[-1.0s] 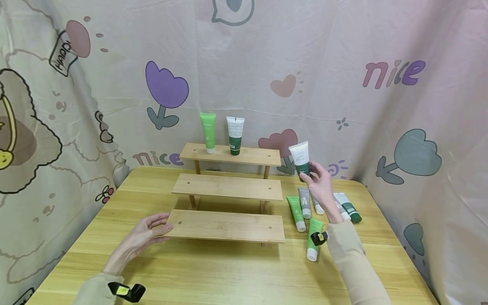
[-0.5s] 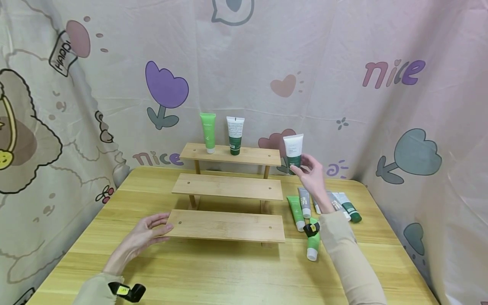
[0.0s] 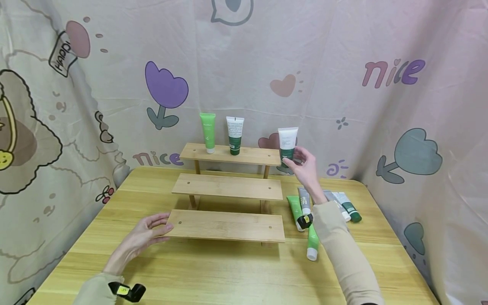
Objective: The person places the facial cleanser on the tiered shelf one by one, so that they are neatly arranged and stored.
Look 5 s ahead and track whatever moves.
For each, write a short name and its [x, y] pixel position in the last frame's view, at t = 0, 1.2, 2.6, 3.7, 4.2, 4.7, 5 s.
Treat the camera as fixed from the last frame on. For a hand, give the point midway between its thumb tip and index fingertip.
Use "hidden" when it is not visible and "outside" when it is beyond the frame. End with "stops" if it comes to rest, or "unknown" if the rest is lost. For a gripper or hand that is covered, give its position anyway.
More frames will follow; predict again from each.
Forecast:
white and dark green cleanser tube: [287, 145] [275, 136] [263, 136] stops
right hand: [283, 153] [270, 145] [257, 142] [257, 143] [257, 144] [261, 144] [265, 148]

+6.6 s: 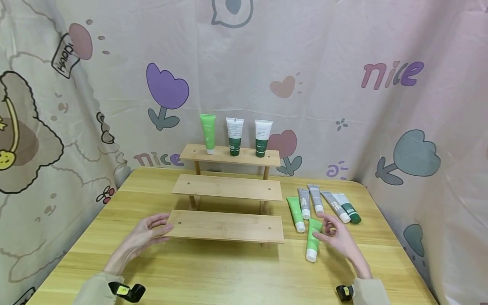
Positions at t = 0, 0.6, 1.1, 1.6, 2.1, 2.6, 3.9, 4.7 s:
light green cleanser tube: [313, 240] [315, 243] [321, 245] [324, 244] [324, 245] [326, 248] [324, 228] [299, 208]
right hand: [312, 226] [309, 234] [318, 236] [327, 242] [328, 248] [328, 252] [326, 234] [304, 213]

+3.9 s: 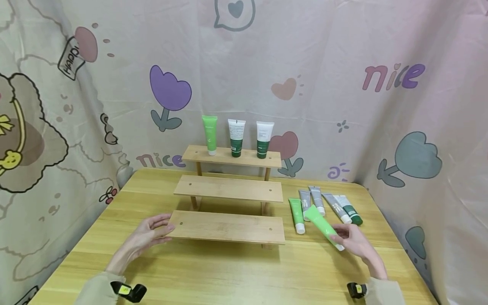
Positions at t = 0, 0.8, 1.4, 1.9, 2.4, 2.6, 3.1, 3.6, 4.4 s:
light green cleanser tube: [323, 226] [304, 205] [289, 186] [275, 176] [263, 172] [257, 170] [247, 165] [237, 161] [220, 163]
right hand: [327, 236] [305, 214] [286, 199] [272, 187] [259, 181] [252, 179] [242, 172] [231, 169] [213, 169]

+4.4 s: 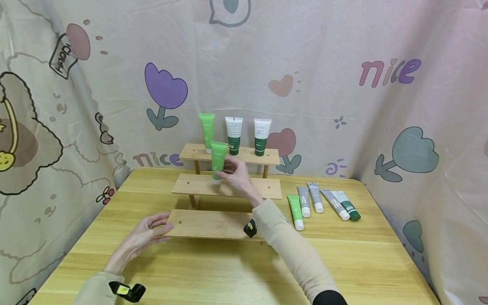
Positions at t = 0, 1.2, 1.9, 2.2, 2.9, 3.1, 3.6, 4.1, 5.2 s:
light green cleanser tube: [218, 161] [205, 164] [201, 165] stops
right hand: [210, 167] [198, 170] [195, 171] [194, 171] [194, 171] [194, 171] [206, 171] [241, 180] [303, 218]

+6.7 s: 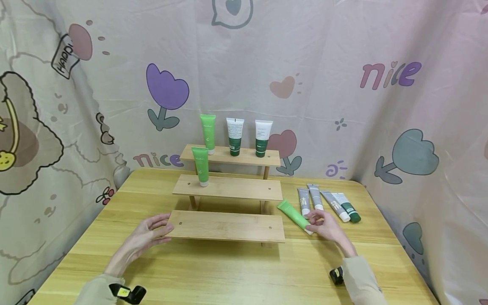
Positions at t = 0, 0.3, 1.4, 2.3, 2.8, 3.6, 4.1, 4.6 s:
light green cleanser tube: [295, 216] [296, 217] [301, 212] [303, 200] [300, 192] [290, 180] [282, 174] [273, 169]
right hand: [303, 226] [304, 227] [308, 225] [307, 214] [301, 206] [288, 195] [279, 187] [268, 182]

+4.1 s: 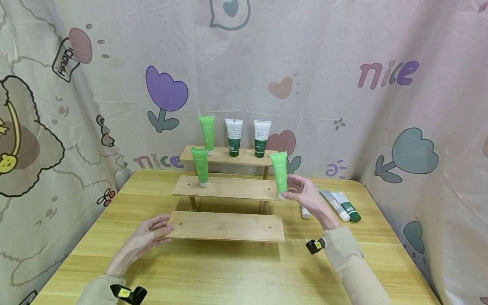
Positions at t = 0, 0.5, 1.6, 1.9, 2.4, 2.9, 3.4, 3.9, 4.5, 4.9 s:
light green cleanser tube: [281, 174] [272, 169] [251, 160] [247, 161] [240, 164] [234, 167] [232, 168] stops
right hand: [278, 187] [267, 182] [244, 174] [239, 174] [232, 176] [228, 178] [226, 179] stops

